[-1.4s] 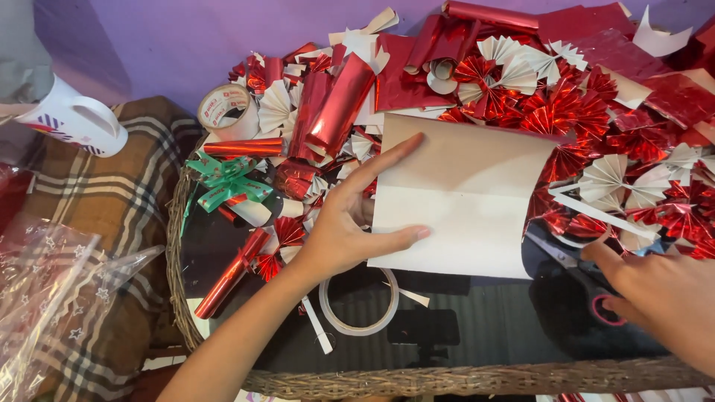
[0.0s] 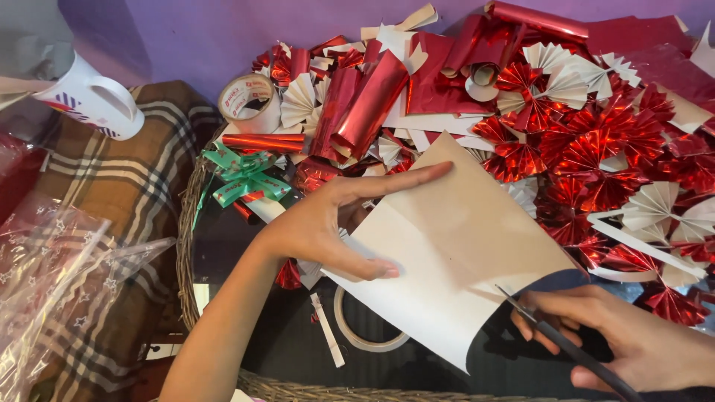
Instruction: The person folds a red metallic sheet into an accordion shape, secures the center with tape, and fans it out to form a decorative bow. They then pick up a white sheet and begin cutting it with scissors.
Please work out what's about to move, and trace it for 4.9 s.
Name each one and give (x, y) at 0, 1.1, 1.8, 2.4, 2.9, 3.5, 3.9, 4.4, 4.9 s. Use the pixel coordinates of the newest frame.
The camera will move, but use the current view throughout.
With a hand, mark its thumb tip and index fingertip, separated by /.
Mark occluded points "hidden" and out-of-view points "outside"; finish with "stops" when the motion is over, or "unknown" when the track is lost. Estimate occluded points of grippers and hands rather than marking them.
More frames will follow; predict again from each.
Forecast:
white sheet with red metallic backing: (449, 248) (455, 255) (453, 254) (454, 255) (451, 252) (439, 246) (438, 244) (464, 254) (457, 248)
black and pink scissors: (553, 335) (554, 339) (554, 340) (553, 340) (549, 334) (535, 320) (536, 318) (547, 329) (536, 319)
left hand: (396, 265)/(439, 173) (405, 273)/(449, 182) (406, 272)/(447, 181) (406, 272)/(446, 180) (403, 270)/(442, 177) (398, 265)/(438, 168) (395, 263)/(428, 163) (417, 275)/(453, 177) (410, 272)/(444, 173)
right hand: (566, 360)/(534, 349) (561, 369)/(524, 350) (556, 371)/(528, 351) (558, 370)/(529, 353) (561, 369)/(530, 353) (539, 363)/(525, 347) (544, 366)/(521, 344) (552, 370)/(526, 350) (546, 370)/(522, 345)

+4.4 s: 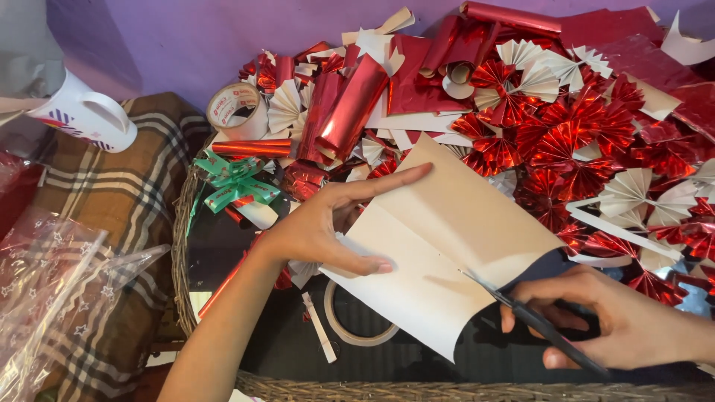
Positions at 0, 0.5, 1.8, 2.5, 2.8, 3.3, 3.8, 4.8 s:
white sheet with red metallic backing: (436, 243) (429, 239) (441, 254) (451, 260) (459, 270) (464, 276) (470, 281) (467, 286)
left hand: (392, 265)/(424, 172) (385, 264)/(415, 167) (397, 274)/(427, 176) (403, 282)/(436, 183) (412, 290)/(447, 193) (419, 299)/(457, 201) (425, 300)/(463, 203) (439, 286)/(463, 209)
right hand: (528, 352)/(507, 335) (525, 353)/(504, 331) (524, 350)/(506, 332) (529, 353)/(506, 329) (532, 353)/(546, 343) (529, 355)/(549, 346) (528, 352)/(540, 346) (531, 355)/(539, 350)

